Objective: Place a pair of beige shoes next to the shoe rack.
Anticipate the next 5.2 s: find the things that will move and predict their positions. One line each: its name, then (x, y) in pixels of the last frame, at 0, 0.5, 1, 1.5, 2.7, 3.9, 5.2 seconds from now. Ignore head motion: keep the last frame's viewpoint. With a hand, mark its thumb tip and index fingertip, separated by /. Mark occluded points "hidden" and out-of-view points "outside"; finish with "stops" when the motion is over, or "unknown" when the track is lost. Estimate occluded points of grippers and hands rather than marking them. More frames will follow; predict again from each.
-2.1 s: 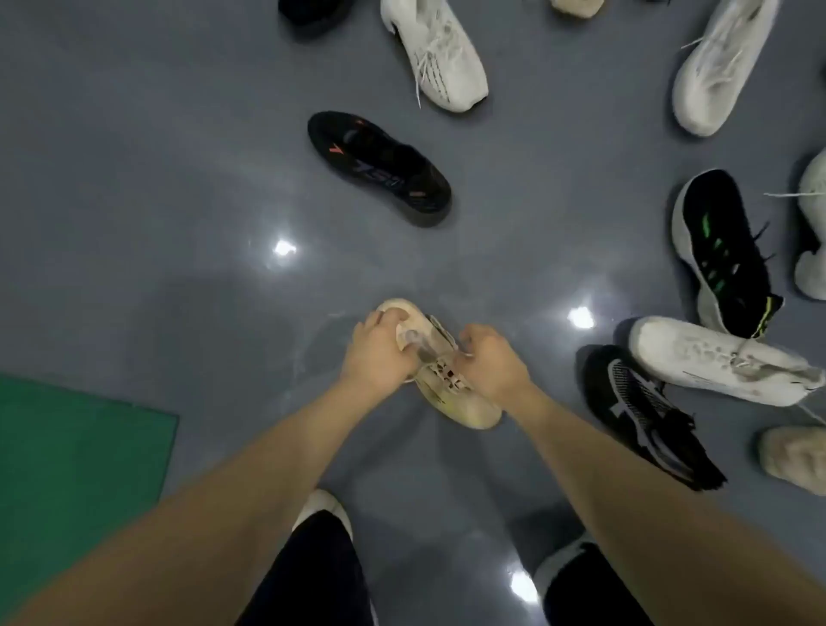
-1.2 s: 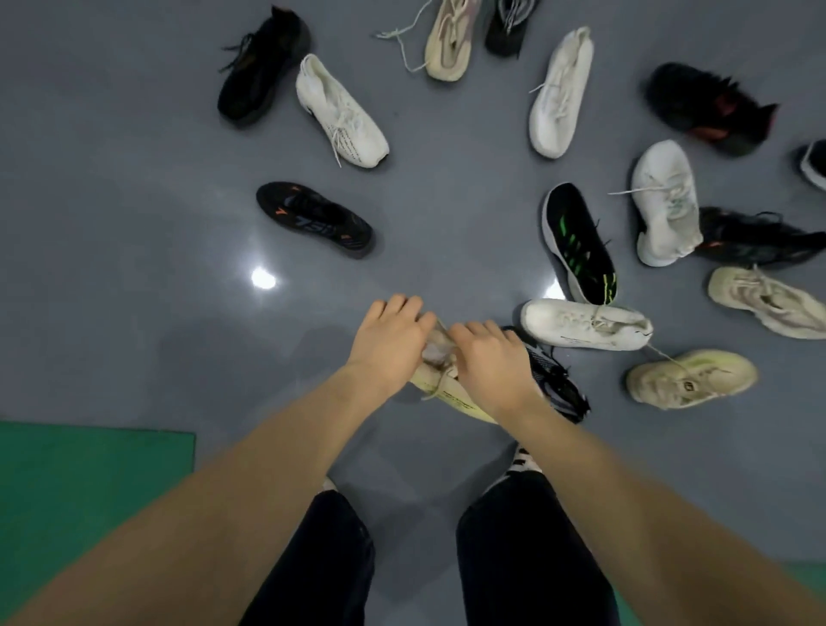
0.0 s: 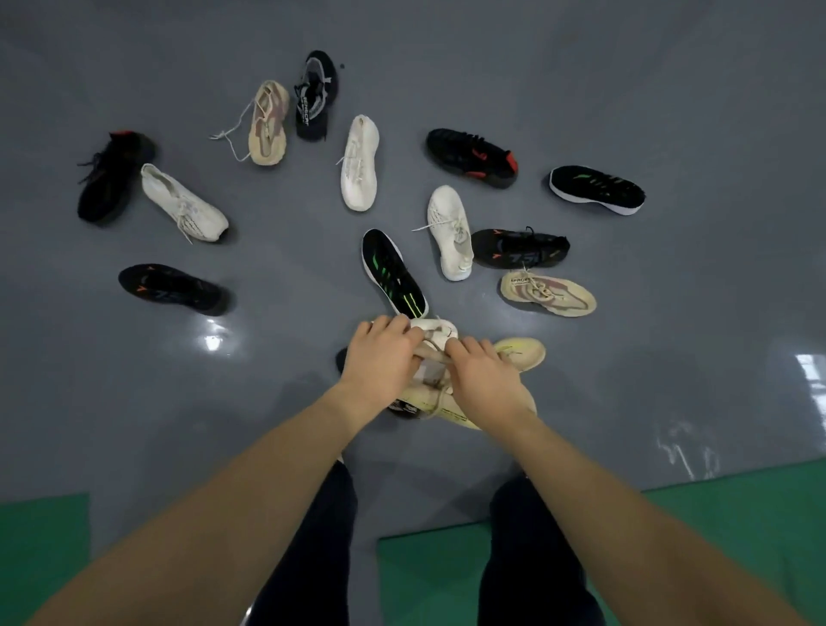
beige sneaker with yellow stripe: (441, 385) (570, 396) (538, 390) (537, 375) outside outside outside
beige sneaker with yellow stripe: (516, 355) (516, 355) (477, 357) (473, 353) outside outside outside
left hand: (421, 345)/(425, 328) (552, 373)/(541, 340) (506, 390)/(500, 371) (492, 361)/(496, 346) outside outside outside
right hand: (461, 360)/(451, 347) (595, 386)/(578, 369) (555, 385)/(556, 384) (557, 371)/(559, 374) outside outside outside

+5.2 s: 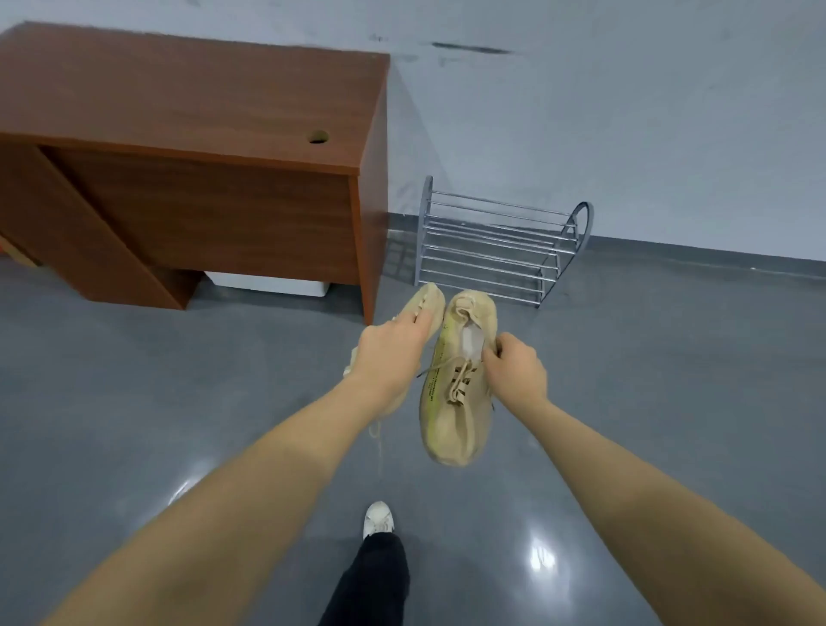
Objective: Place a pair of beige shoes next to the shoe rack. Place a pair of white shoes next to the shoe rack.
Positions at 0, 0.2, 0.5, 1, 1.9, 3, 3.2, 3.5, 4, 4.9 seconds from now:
beige sneaker with yellow stripe: (460, 377) (449, 327) (451, 278) (458, 269) (435, 331) stops
beige sneaker with yellow stripe: (403, 338) (405, 298) (411, 271) (428, 273) (414, 332) (411, 326) stops
left hand: (398, 336)/(416, 309) (399, 292)/(414, 271) (416, 249)/(426, 237) (432, 249)/(435, 247) (417, 331)/(420, 328) (431, 302)/(433, 295) (441, 282)/(442, 278) (455, 260)/(454, 261) (452, 286)/(458, 287) outside
right hand: (493, 347)/(499, 360) (481, 304)/(485, 313) (476, 258)/(481, 262) (473, 258)/(476, 259) (446, 324)/(445, 329) (454, 301)/(453, 300) (467, 286)/(465, 286) (481, 274)/(478, 274) (478, 313)/(477, 312) outside

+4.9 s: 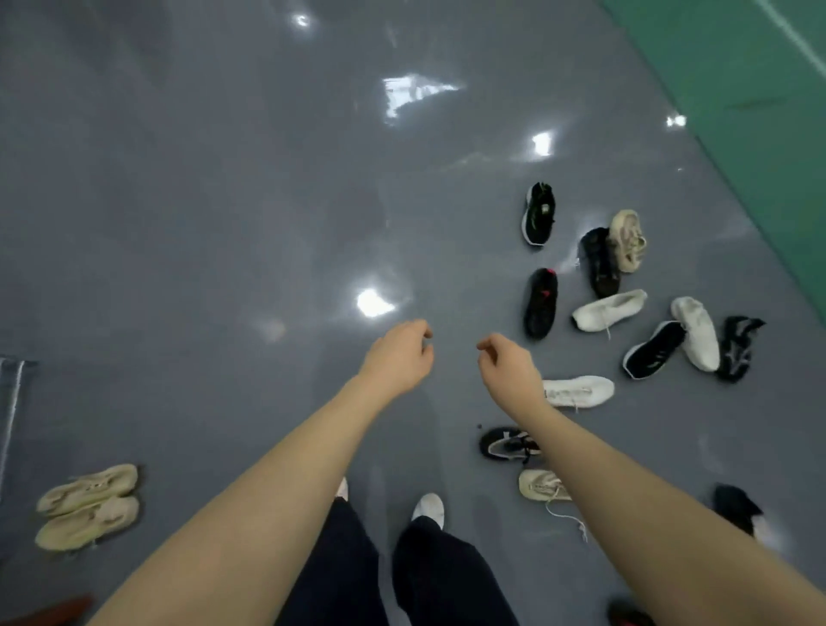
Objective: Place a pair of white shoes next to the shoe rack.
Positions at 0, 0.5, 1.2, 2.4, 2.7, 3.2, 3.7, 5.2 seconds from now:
white sneaker with black lettering: (574, 392) (574, 392) (574, 392) (577, 391) (598, 381) (685, 315) (734, 232) (696, 297)
left hand: (422, 344)/(423, 335) (595, 316)/(594, 312) (647, 342)/(642, 344) (570, 393)/(574, 379) (592, 384)/(593, 369) (680, 320)/(683, 296) (729, 235)/(729, 216) (691, 296)/(683, 285)
right hand: (484, 353)/(476, 347) (647, 348)/(636, 342) (689, 388)/(680, 385) (576, 395)/(578, 407) (598, 391)/(596, 396) (685, 329)/(678, 335) (737, 247)/(736, 255) (702, 324)/(707, 326)

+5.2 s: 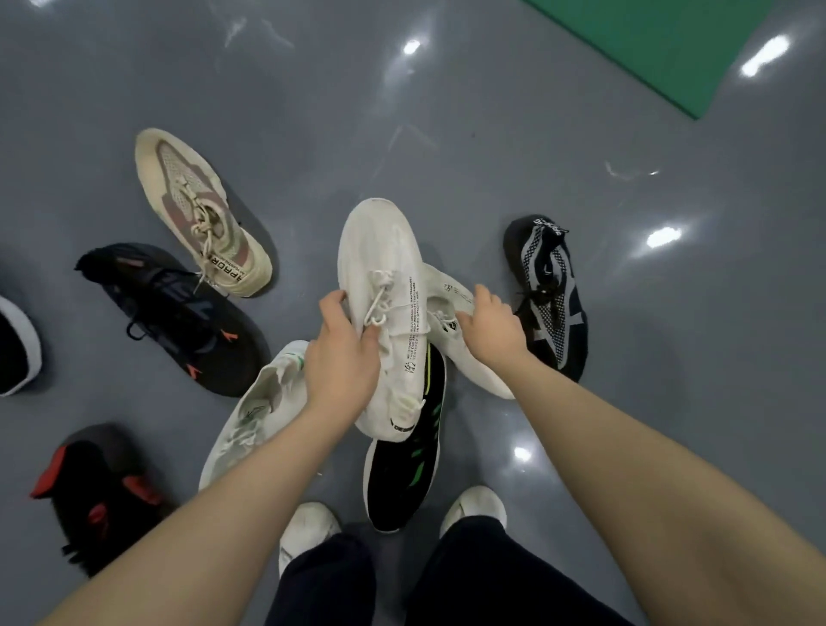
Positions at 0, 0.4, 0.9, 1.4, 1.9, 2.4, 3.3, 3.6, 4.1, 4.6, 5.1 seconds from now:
white sneaker with black lettering: (385, 318) (378, 324) outside hidden hidden hidden hidden hidden hidden hidden outside
white sneaker with black lettering: (462, 330) (481, 345) (336, 446) hidden hidden hidden hidden hidden hidden hidden outside
right hand: (462, 311)/(477, 296) (526, 324)/(512, 319) (480, 390)/(467, 434) unknown

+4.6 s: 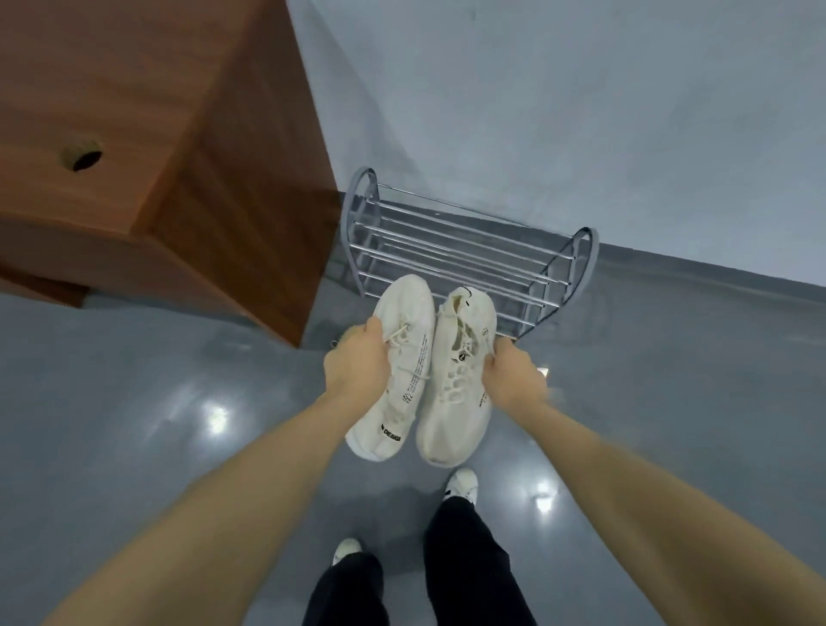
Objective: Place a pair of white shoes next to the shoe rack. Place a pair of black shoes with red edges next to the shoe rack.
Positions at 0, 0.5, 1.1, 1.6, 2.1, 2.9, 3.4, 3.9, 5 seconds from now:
white sneaker with black lettering: (394, 368) (417, 370) (421, 378) (420, 374) (420, 374) (420, 374) (420, 374) hidden hidden
white sneaker with black lettering: (457, 376) (455, 376) (452, 384) (447, 393) (447, 393) (447, 393) (447, 393) hidden hidden
left hand: (378, 340)/(372, 335) (409, 352)/(405, 352) (420, 373)/(420, 368) (424, 368)/(424, 358) (361, 332)/(363, 331) (36, 523)/(55, 501) outside unknown
right hand: (496, 359)/(497, 357) (478, 364)/(473, 366) (467, 383)/(462, 383) (460, 378)/(457, 369) (416, 335)/(405, 329) (202, 415)/(180, 430) outside outside unknown

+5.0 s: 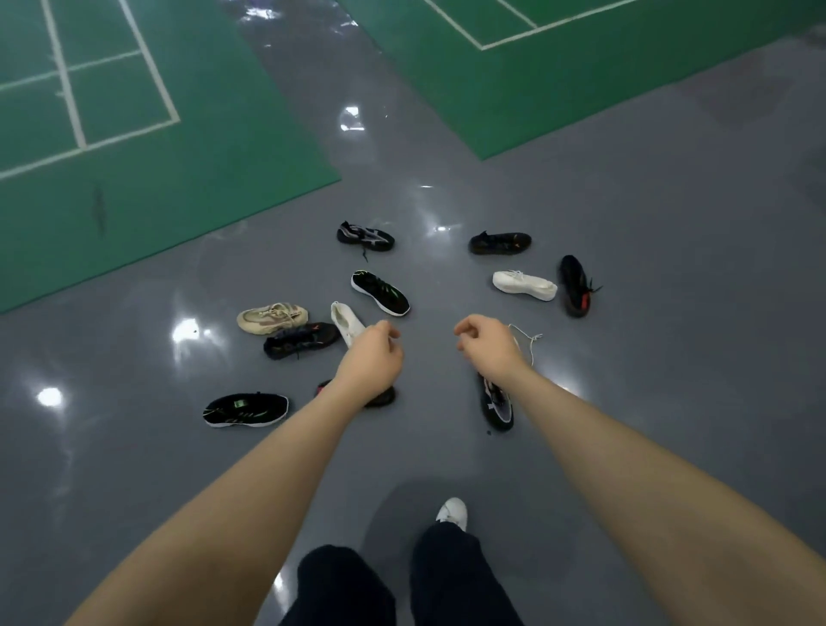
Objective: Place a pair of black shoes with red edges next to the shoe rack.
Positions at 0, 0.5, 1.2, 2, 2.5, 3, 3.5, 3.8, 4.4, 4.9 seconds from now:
black sneaker with red edges: (365, 394) (365, 394) (365, 394) (355, 390) (381, 338) (457, 273) (523, 217) (544, 201) (610, 243) (607, 293)
left hand: (392, 338)/(393, 333) (309, 299)/(313, 294) (319, 345)/(321, 344) (341, 374)/(342, 369) (371, 320)/(371, 317) (454, 246)/(461, 244) (514, 184)/(516, 170) (532, 171)/(530, 156) (600, 203)/(588, 201) (586, 273)/(574, 272)
right hand: (467, 337)/(451, 335) (377, 297)/(370, 298) (356, 349)/(358, 347) (361, 372)/(359, 374) (386, 317)/(382, 318) (470, 256)/(470, 250) (530, 199)/(530, 202) (557, 181)/(556, 190) (625, 224)/(625, 233) (623, 281)/(622, 289)

